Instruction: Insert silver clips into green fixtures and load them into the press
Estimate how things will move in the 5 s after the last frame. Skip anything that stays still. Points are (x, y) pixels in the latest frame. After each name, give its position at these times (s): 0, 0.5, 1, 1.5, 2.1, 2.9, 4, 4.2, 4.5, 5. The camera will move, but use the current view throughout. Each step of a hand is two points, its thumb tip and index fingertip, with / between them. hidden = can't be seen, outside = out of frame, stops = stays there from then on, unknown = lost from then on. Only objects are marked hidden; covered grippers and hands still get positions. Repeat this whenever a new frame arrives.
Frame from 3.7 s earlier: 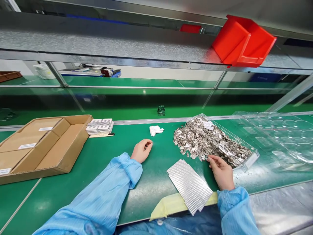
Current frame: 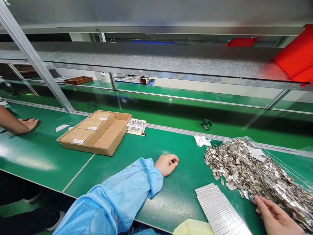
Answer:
right hand: (255, 199)/(256, 198) (255, 199)/(255, 197) (258, 197)/(254, 199) (258, 198)/(253, 199) (258, 199)/(253, 199) (257, 199)/(253, 199) (256, 199)/(252, 202) stops

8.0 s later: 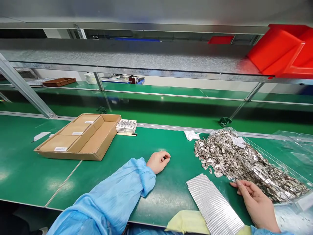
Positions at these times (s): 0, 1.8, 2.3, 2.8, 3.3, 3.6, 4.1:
green plastic fixture: (101, 110) (101, 110) (123, 100) (160, 163) (164, 171) (174, 185) (179, 206)
small silver clip: hidden hidden hidden hidden (249, 196) (202, 211) (185, 213)
left hand: (169, 160)/(171, 159) (108, 109)/(103, 107) (124, 103)/(120, 99) (160, 170)/(161, 156) (161, 180)/(165, 157) (176, 199)/(172, 175) (181, 220)/(181, 194)

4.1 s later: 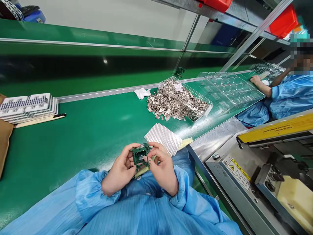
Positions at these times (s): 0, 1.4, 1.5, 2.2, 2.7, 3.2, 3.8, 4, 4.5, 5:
green plastic fixture: (141, 156) (147, 167) (151, 170) (169, 136) (172, 139) (170, 137) (172, 141) (173, 142) (174, 143) (171, 142)
small silver clip: (145, 159) (149, 170) (153, 174) (175, 140) (178, 140) (176, 139) (177, 141) hidden hidden hidden
left hand: (143, 164)/(140, 147) (150, 167)/(146, 156) (155, 169)/(151, 159) (176, 141)/(173, 131) (176, 143)/(176, 133) (179, 143)/(172, 132) (175, 143)/(175, 133) (176, 143)/(176, 134) (176, 144)/(178, 135) (180, 145)/(178, 135)
right hand: (146, 156)/(146, 160) (151, 165)/(158, 168) (155, 168)/(162, 172) (175, 155)/(170, 162) (177, 158)/(173, 163) (169, 166)/(168, 167) (189, 150)/(188, 150) (184, 145)/(182, 144) (180, 142)/(180, 146) (195, 152)/(194, 139)

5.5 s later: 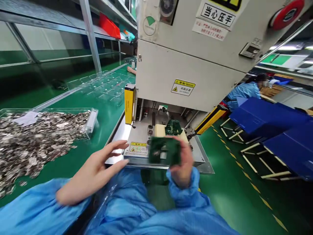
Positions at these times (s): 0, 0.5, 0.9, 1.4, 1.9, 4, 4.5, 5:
green plastic fixture: (164, 151) (196, 130) (167, 132) (171, 129) (167, 109) stops
green plastic fixture: (173, 128) (172, 124) (119, 176) (124, 178) (122, 179) hidden hidden hidden
left hand: (125, 162)/(127, 143) (175, 130)/(170, 115) (115, 181)/(116, 160) (121, 182)/(124, 163) (123, 185)/(128, 162) unknown
right hand: (172, 165)/(173, 138) (195, 135)/(204, 127) (172, 135)/(173, 122) (176, 134)/(178, 122) (207, 153)/(206, 156) (72, 143)/(76, 146) (71, 142)/(77, 145) (71, 143)/(70, 144)

